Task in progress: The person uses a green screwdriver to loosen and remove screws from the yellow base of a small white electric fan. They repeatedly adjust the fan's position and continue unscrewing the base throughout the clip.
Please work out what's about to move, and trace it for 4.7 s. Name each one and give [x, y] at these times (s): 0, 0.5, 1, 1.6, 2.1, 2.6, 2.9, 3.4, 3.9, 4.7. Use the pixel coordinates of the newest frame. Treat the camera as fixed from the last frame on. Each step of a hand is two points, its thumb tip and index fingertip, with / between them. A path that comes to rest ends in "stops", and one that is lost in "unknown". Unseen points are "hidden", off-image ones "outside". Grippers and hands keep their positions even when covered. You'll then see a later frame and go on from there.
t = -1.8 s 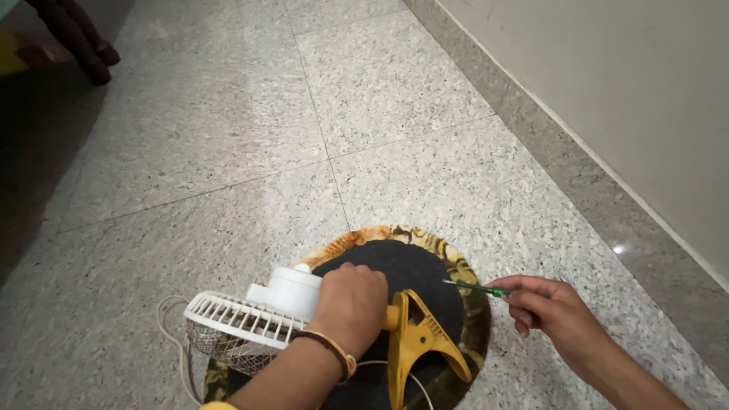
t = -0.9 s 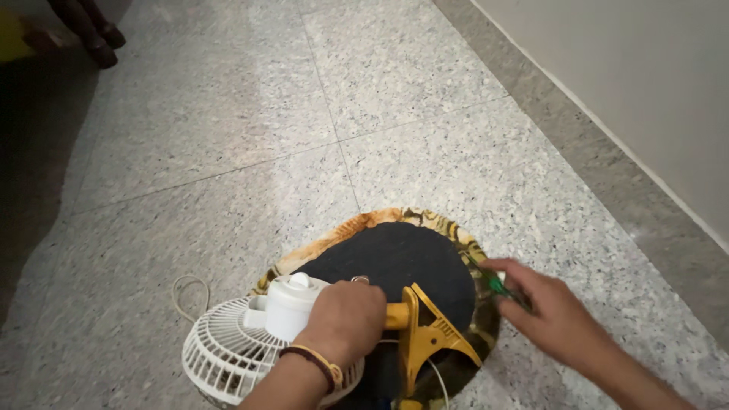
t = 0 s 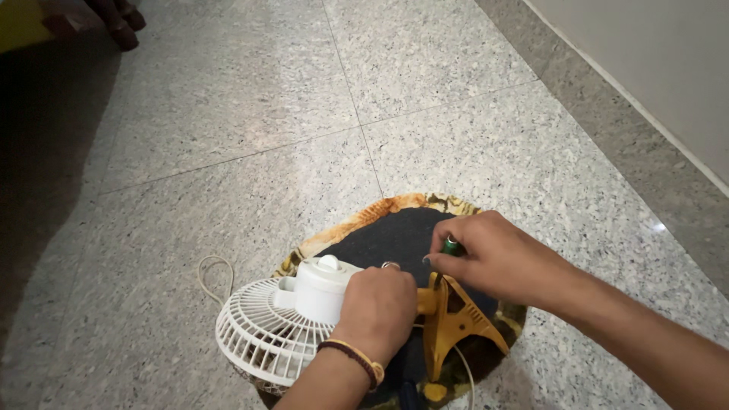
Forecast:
green screwdriver: [449, 248] [446, 256] [445, 267] [477, 255] [492, 308] [488, 309] [492, 299] [490, 303] [492, 286] [486, 329]
left hand: [401, 292]/[400, 302] [400, 294]/[399, 300] [402, 291]/[401, 297] [406, 291]/[411, 287] [423, 299]/[412, 293] [426, 307]/[409, 291] [424, 301]/[413, 292] [427, 305]/[411, 292] [429, 307]/[411, 293] [422, 299]/[410, 296]
right hand: [426, 263]/[437, 260] [429, 273]/[440, 273] [437, 285]/[436, 277] [470, 263]/[469, 271] [480, 315]/[475, 308] [477, 305]/[478, 309] [484, 295]/[480, 294] [482, 297]/[479, 301] [482, 282]/[480, 286] [465, 330]/[468, 336]

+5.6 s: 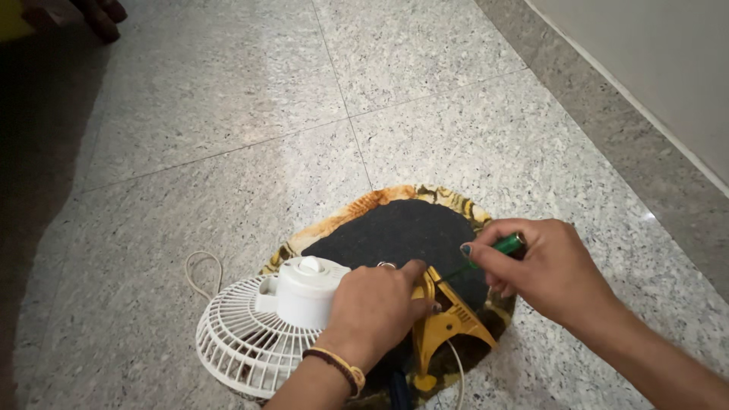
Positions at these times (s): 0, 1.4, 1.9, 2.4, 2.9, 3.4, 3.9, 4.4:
small white fan with yellow clip base: [310, 305] [311, 297] [311, 298] [307, 309] [328, 267] [382, 230] [361, 258] [358, 261]
green screwdriver: [484, 257] [481, 264] [497, 278] [514, 247] [458, 274] [482, 265] [490, 237] [485, 256]
left hand: [436, 310]/[416, 274] [431, 315]/[422, 266] [436, 323]/[420, 269] [409, 341]/[393, 292] [405, 302]/[407, 281] [418, 265]/[406, 254] [422, 312]/[408, 297] [422, 331]/[417, 291]
right hand: [470, 249]/[474, 268] [466, 255]/[471, 271] [480, 273]/[484, 287] [502, 258]/[497, 252] [463, 289]/[442, 270] [471, 280]/[451, 245] [489, 229]/[486, 252] [477, 258]/[473, 273]

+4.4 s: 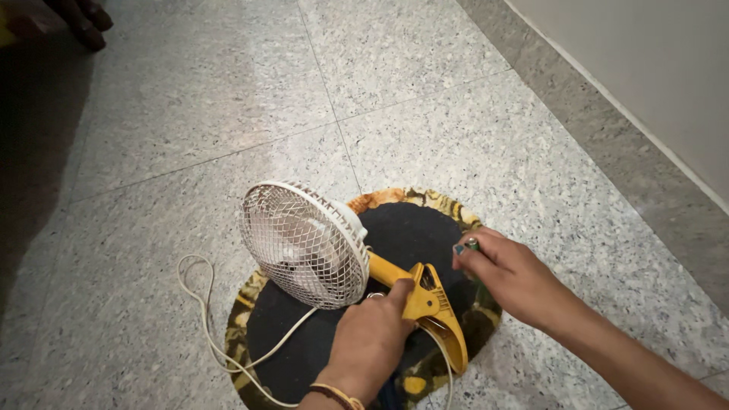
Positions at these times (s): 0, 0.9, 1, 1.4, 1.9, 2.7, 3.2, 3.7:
green screwdriver: [468, 251] [461, 273] [456, 276] [462, 276] [441, 290] [446, 286] [450, 277] [466, 252]
left hand: [411, 325]/[405, 288] [415, 321]/[422, 305] [413, 321]/[422, 304] [412, 322]/[416, 309] [411, 325]/[403, 308] [410, 325]/[402, 304] [411, 322]/[408, 310] [409, 322]/[418, 306]
right hand: [461, 252]/[458, 267] [460, 263]/[455, 263] [459, 262]/[456, 264] [463, 273]/[468, 273] [451, 279]/[483, 278] [444, 273]/[446, 261] [454, 279]/[443, 259] [456, 277]/[455, 271]

